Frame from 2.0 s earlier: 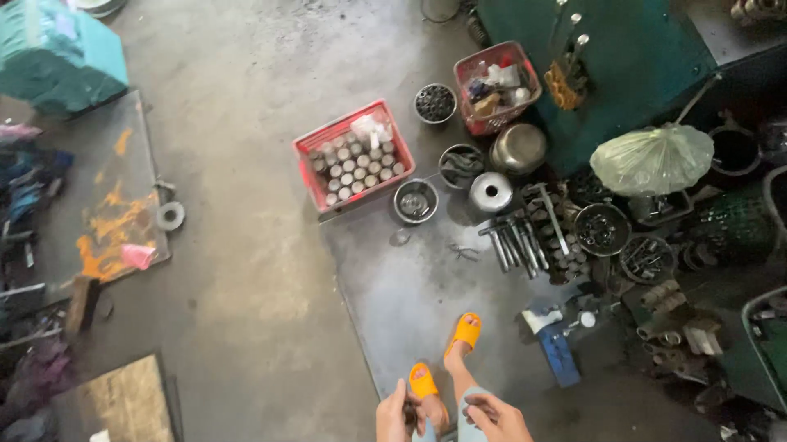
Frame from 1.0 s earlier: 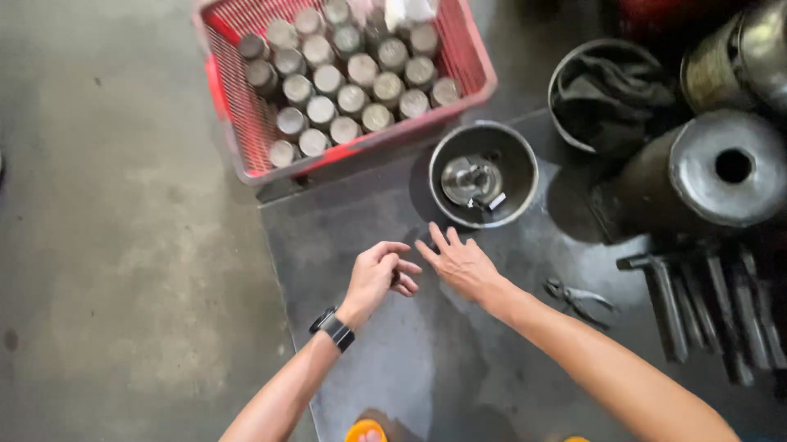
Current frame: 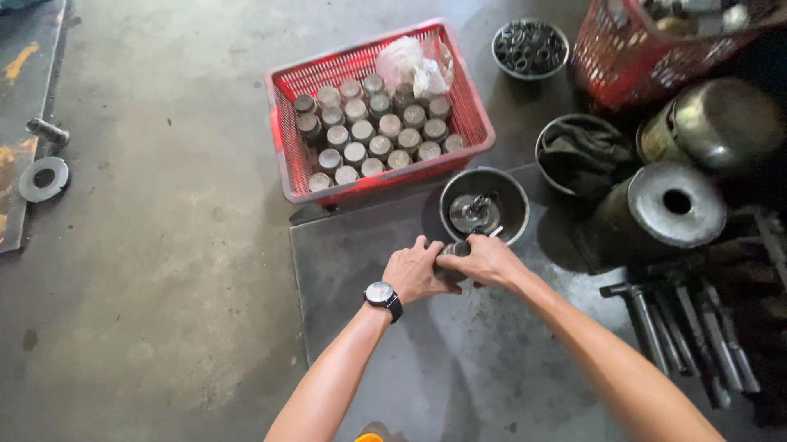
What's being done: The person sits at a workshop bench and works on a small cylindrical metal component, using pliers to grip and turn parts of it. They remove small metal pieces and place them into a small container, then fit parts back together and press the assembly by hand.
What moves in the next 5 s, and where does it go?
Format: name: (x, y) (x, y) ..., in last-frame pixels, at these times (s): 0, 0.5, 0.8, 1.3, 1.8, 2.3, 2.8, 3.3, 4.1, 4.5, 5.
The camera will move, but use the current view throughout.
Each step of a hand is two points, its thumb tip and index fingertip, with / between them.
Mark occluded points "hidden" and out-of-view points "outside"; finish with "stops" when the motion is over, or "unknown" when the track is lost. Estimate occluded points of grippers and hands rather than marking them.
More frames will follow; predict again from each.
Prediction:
small glass jar: (448, 263) (442, 271) (436, 271) (441, 275) (433, 286) stops
round dark jar lid: (459, 254) (450, 265) (448, 265) (464, 250) (454, 312) stops
metal pliers: (576, 311) (576, 311) (576, 311) (576, 311) (576, 311) (565, 321) (556, 330) (495, 282) (463, 317) (463, 316) (469, 320)
small needle roller bearing: hidden hidden hidden hidden hidden hidden hidden (413, 305) (441, 309) (446, 308) (447, 316)
left hand: (458, 294)/(440, 249) (456, 293)/(440, 251) (448, 294)/(440, 257) (445, 300)/(440, 259) (428, 310)/(431, 271) (426, 305)/(437, 264) (378, 259)/(385, 252) (408, 303)/(415, 293) (442, 317)/(438, 304) (446, 315)/(445, 299) (438, 310)/(451, 307)
right hand: (440, 261)/(470, 265) (440, 257)/(475, 259) (444, 285)/(446, 254) (465, 265)/(463, 232) (469, 343)/(457, 301) (537, 311)/(539, 290) (566, 338)/(570, 327) (503, 291)/(503, 284) (469, 331)/(475, 329) (468, 329)/(472, 327) (468, 333)/(465, 328)

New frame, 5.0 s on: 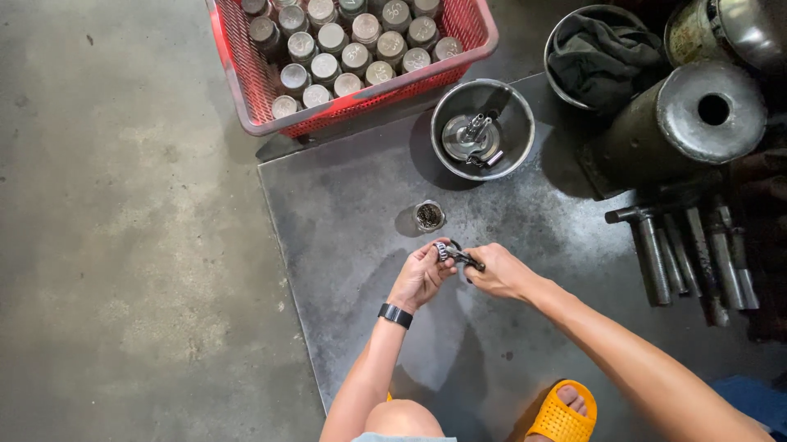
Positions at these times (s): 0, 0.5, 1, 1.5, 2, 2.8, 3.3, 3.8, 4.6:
right hand: (467, 270)/(463, 264) (476, 268)/(481, 269) (475, 269)/(479, 267) (476, 268)/(484, 266) (475, 267)/(473, 264) (474, 269)/(474, 266) (483, 264)/(490, 260) (477, 270)/(479, 267) (477, 268)/(477, 263)

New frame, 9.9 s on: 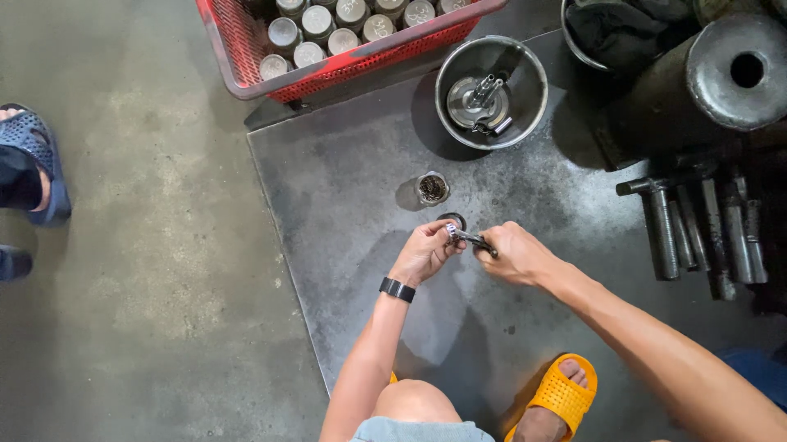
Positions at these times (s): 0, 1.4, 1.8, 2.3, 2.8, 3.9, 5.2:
metal pliers: (477, 241) (505, 248) (506, 247) (502, 244) (474, 237) stops
small needle roller bearing: (451, 232) (447, 233) (428, 187) hidden hidden hidden hidden
small needle roller bearing: hidden hidden hidden (432, 179) (447, 220) (451, 232) (451, 230)
left hand: (447, 227)/(457, 223) (443, 230)/(448, 226) (433, 188)/(431, 180) (438, 179)/(433, 174) (438, 216)/(448, 209) (444, 227)/(456, 222) (446, 226)/(458, 222)
right hand: (483, 253)/(486, 252) (515, 261)/(524, 261) (514, 261)/(525, 261) (509, 257)/(521, 257) (477, 249)/(479, 246) (482, 253)/(477, 246) (485, 252)/(486, 249)

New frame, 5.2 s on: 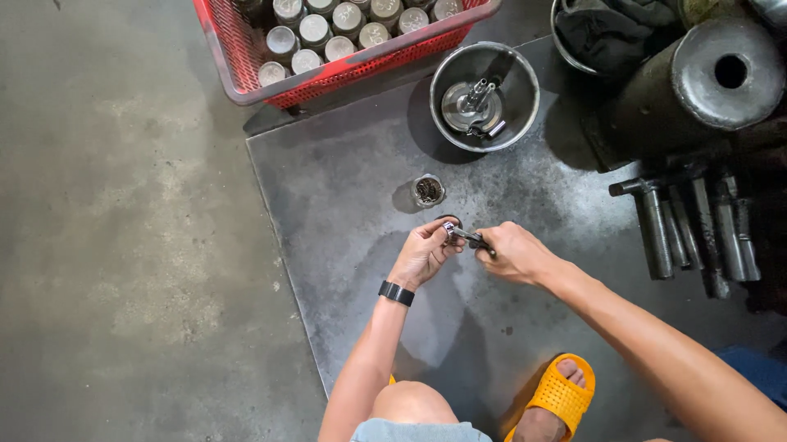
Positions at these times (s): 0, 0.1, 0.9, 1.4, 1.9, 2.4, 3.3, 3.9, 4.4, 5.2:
metal pliers: (477, 241) (477, 240) (476, 242) (473, 243) (472, 243) (473, 242) (474, 241) (474, 242) (487, 237) (494, 241)
small needle roller bearing: (449, 231) (450, 231) (451, 233) (449, 234) (449, 234) (450, 233) (448, 233) (449, 234) (445, 228) (426, 187)
left hand: (444, 226)/(456, 222) (447, 227)/(458, 223) (445, 228)/(457, 225) (444, 228)/(452, 224) (445, 231)/(457, 224) (444, 228)/(456, 223) (444, 229)/(455, 223) (446, 232)/(455, 226) (437, 222)/(449, 218) (427, 184)/(428, 182)
right hand: (482, 252)/(484, 249) (483, 253)/(487, 252) (482, 255)/(486, 254) (482, 252)/(488, 248) (477, 255)/(478, 252) (478, 256)/(481, 252) (479, 252)/(477, 247) (479, 256)/(480, 255) (499, 252)/(504, 246) (505, 253)/(516, 255)

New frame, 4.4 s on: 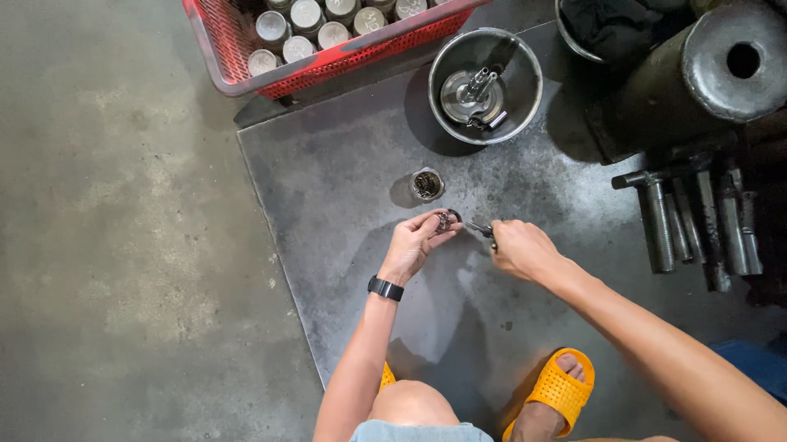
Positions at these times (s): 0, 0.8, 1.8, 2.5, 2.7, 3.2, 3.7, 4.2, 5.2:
small glass jar: (427, 185) (427, 185) (427, 185) (427, 185) (427, 185) (427, 185) (436, 204) (469, 227) (481, 238)
round dark jar lid: (449, 220) (449, 220) (449, 220) (449, 220) (449, 220) (447, 220) (512, 237) (492, 229) (495, 237)
metal pliers: (486, 231) (494, 235) (524, 209) stops
small needle roller bearing: hidden hidden (450, 214) (706, 92) (711, 84) stops
small needle roller bearing: (443, 222) (423, 181) (459, 211) (719, 89) (727, 79) stops
left hand: (435, 216)/(447, 212) (424, 178)/(425, 175) (440, 205)/(447, 199) (449, 217)/(458, 215) (421, 216)/(428, 210) (408, 220)/(386, 182) (446, 221)/(435, 182) (464, 250)/(467, 205) (478, 265)/(485, 215)
right hand: (498, 246)/(503, 241) (504, 247)/(515, 249) (459, 229)/(456, 195) (697, 102)/(736, 71) (700, 115)/(781, 71) (444, 242)/(459, 211) (508, 259)/(518, 219) (492, 256)/(498, 209) (490, 257)/(499, 216)

